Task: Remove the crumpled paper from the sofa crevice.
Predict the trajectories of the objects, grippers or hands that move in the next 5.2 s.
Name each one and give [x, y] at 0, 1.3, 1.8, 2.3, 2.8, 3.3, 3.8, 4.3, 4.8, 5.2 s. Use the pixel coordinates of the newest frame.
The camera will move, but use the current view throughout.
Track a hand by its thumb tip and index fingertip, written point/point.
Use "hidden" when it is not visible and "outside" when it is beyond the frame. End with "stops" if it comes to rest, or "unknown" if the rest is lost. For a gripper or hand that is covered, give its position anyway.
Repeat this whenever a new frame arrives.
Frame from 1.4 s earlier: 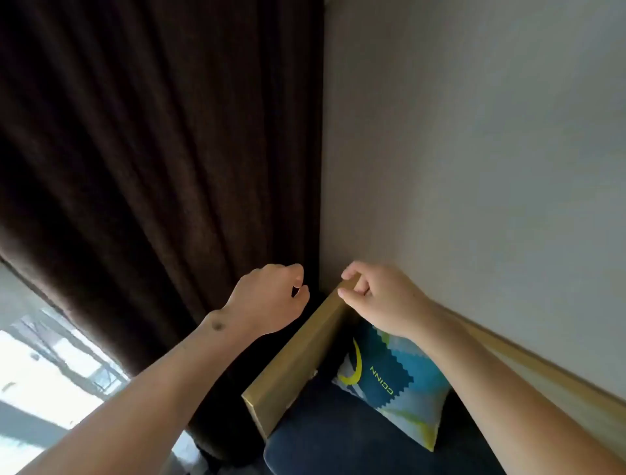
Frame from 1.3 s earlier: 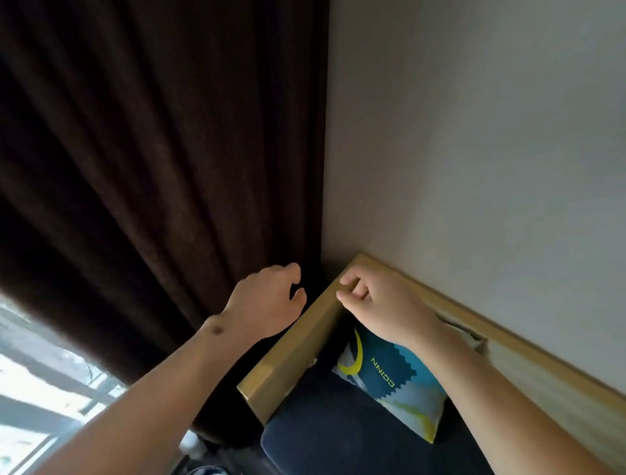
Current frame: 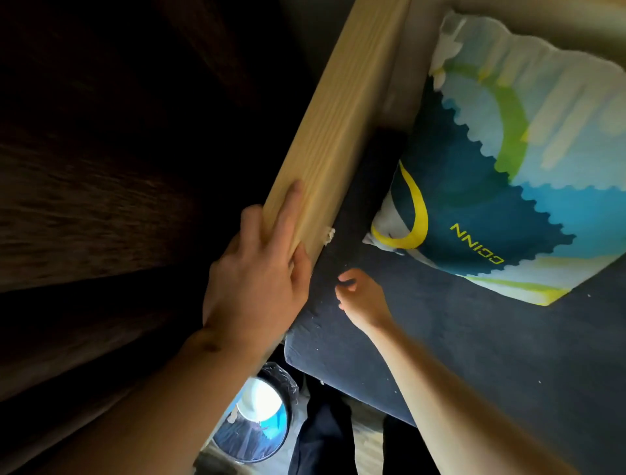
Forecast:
crumpled white paper: [329, 235] [351, 256] [482, 360] outside outside outside outside outside outside outside
left hand: [298, 249]/[289, 186] [297, 251]/[289, 186] [467, 328]/[456, 301] outside outside outside outside outside outside outside
right hand: [341, 289]/[337, 281] [347, 257]/[347, 265] [484, 361]/[477, 356] outside outside outside outside outside outside outside

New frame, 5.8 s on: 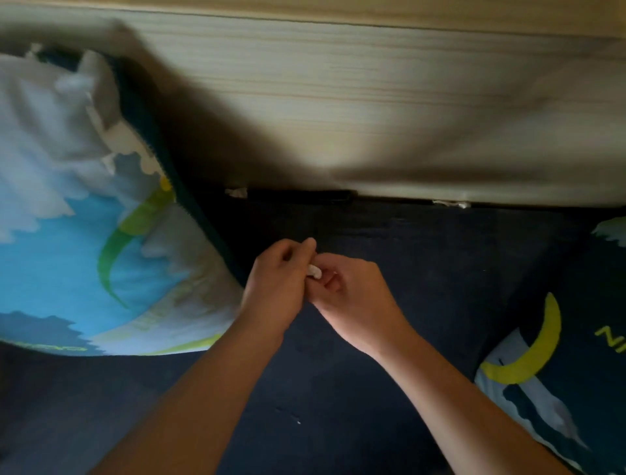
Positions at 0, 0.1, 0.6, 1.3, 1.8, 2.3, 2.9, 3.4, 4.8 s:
crumpled white paper: [268, 268] [265, 266] [252, 254] [238, 257] [255, 261] [317, 266] [333, 258] [380, 255] outside
crumpled white paper: [314, 271] [293, 267] hidden hidden hidden hidden hidden hidden hidden
crumpled white paper: [237, 193] [237, 193] [237, 193] [229, 191] [283, 243] [326, 257] hidden hidden hidden
crumpled white paper: [452, 204] [452, 204] [452, 204] [452, 204] [452, 204] [452, 204] [452, 204] [463, 202] outside
left hand: [313, 239]/[316, 266] [289, 235]/[295, 253] [246, 227]/[248, 231] [225, 225]/[239, 239] [261, 231]/[270, 235] [337, 233]/[337, 236] [343, 242]/[356, 236] [387, 243]/[405, 237] outside
right hand: [301, 276]/[295, 294] [289, 274]/[282, 276] [239, 203]/[238, 200] [234, 192]/[237, 194] [292, 249]/[292, 262] [326, 259]/[324, 265] [437, 213]/[461, 203] [450, 208]/[448, 214] outside

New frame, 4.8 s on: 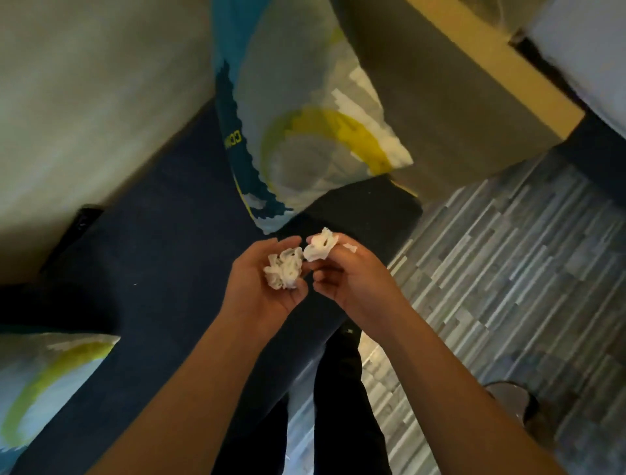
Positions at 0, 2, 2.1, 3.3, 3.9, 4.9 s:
crumpled white paper: [284, 268] hidden hidden [362, 217] [238, 282] outside
crumpled white paper: hidden [381, 160] [381, 160] [389, 178] [277, 256] outside
right hand: [317, 247]/[305, 244] [376, 166]/[372, 169] [381, 159]/[371, 164] [388, 182]/[382, 182] [280, 258]/[273, 260] outside

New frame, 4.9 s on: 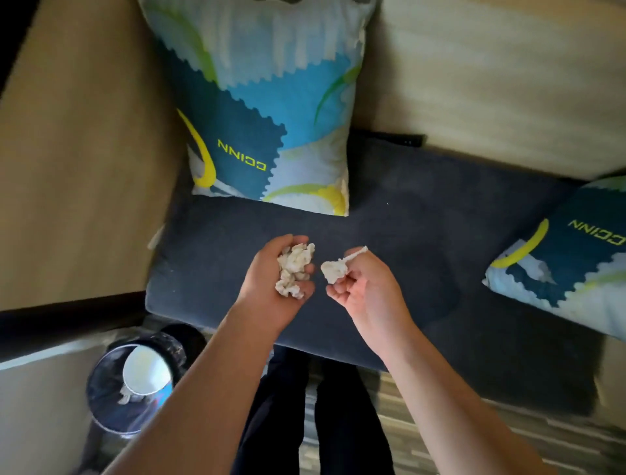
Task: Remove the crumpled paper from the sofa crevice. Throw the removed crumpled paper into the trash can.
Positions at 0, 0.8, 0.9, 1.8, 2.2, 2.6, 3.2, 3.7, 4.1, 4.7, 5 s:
crumpled white paper: [293, 269] outside outside [144, 417] hidden hidden hidden hidden hidden hidden [146, 371]
crumpled white paper: [337, 268] [159, 468] outside [141, 427] [145, 396] [138, 388] [147, 368] [108, 392] hidden hidden hidden
left hand: [302, 242]/[308, 245] outside outside [130, 411]/[134, 408] [141, 370]/[147, 363] [147, 377]/[148, 371] [145, 385]/[142, 369] [106, 401]/[99, 396] [12, 450]/outside outside [26, 241]/[16, 207]
right hand: [341, 269]/[346, 270] [168, 450]/[157, 454] outside [142, 421]/[142, 426] [144, 390]/[147, 394] [142, 381]/[140, 385] [150, 364]/[150, 366] [116, 380]/[107, 383] [36, 408]/[34, 408] [44, 335]/[33, 336] [117, 257]/[100, 261]

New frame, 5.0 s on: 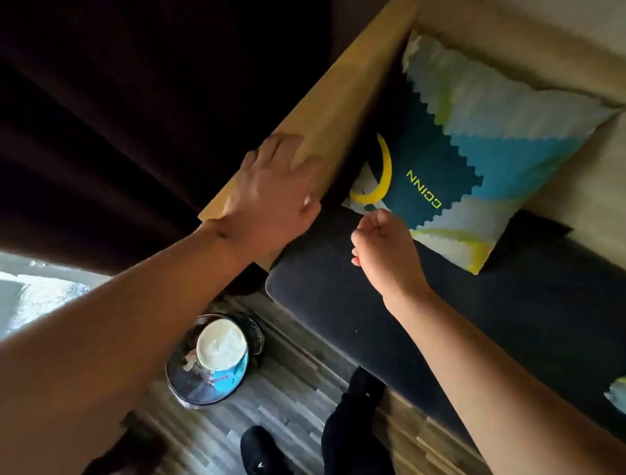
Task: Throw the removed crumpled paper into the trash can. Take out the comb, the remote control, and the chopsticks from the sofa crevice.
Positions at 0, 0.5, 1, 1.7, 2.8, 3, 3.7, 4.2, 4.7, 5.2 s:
white plastic comb: [296, 231] [296, 231] hidden hidden hidden [310, 211] [323, 204] [362, 185] [436, 201] [600, 247]
left hand: [308, 197]/[309, 170] [298, 167]/[317, 137] [291, 175]/[314, 146] [293, 163]/[307, 157] [293, 163]/[307, 159] [291, 163]/[306, 158] [292, 164]/[306, 156] [292, 168]/[308, 154] [366, 188]/[383, 171] [597, 222]/[589, 228]
right hand: [362, 235]/[359, 234] [361, 205]/[356, 204] [324, 248]/[321, 246] [296, 241]/[310, 230] [293, 233]/[309, 220] [308, 212]/[318, 208] [329, 207]/[326, 209] [388, 209]/[384, 205] [465, 229]/[465, 229] outside/[618, 280]

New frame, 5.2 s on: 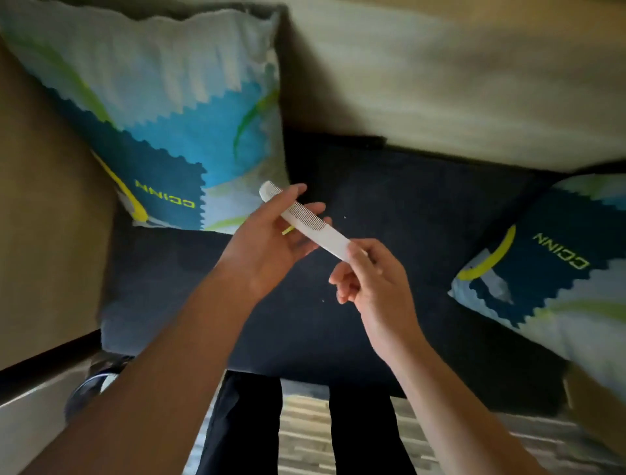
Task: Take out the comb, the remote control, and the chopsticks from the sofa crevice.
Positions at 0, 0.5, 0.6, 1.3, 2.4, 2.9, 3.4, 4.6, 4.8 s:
white plastic comb: [308, 222] [350, 188] [341, 187] [322, 171] [343, 176] [387, 209] [440, 317] hidden hidden
black remote control: [342, 140] [342, 140] [342, 140] [354, 133] [415, 181] [444, 210] [481, 316] [565, 438] [567, 433]
left hand: [298, 192]/[307, 192] [362, 157]/[364, 166] [354, 157]/[357, 166] [334, 151]/[340, 155] [359, 158]/[361, 164] [419, 178]/[408, 196] [477, 295]/[468, 292] [562, 420]/[557, 417] [565, 416]/[558, 412]
right hand: [348, 246]/[335, 253] [410, 188]/[404, 195] [399, 173]/[395, 175] [366, 134]/[369, 143] [429, 212]/[424, 218] [439, 250]/[435, 254] [470, 351]/[465, 351] [574, 427]/[560, 416] [574, 409]/[564, 403]

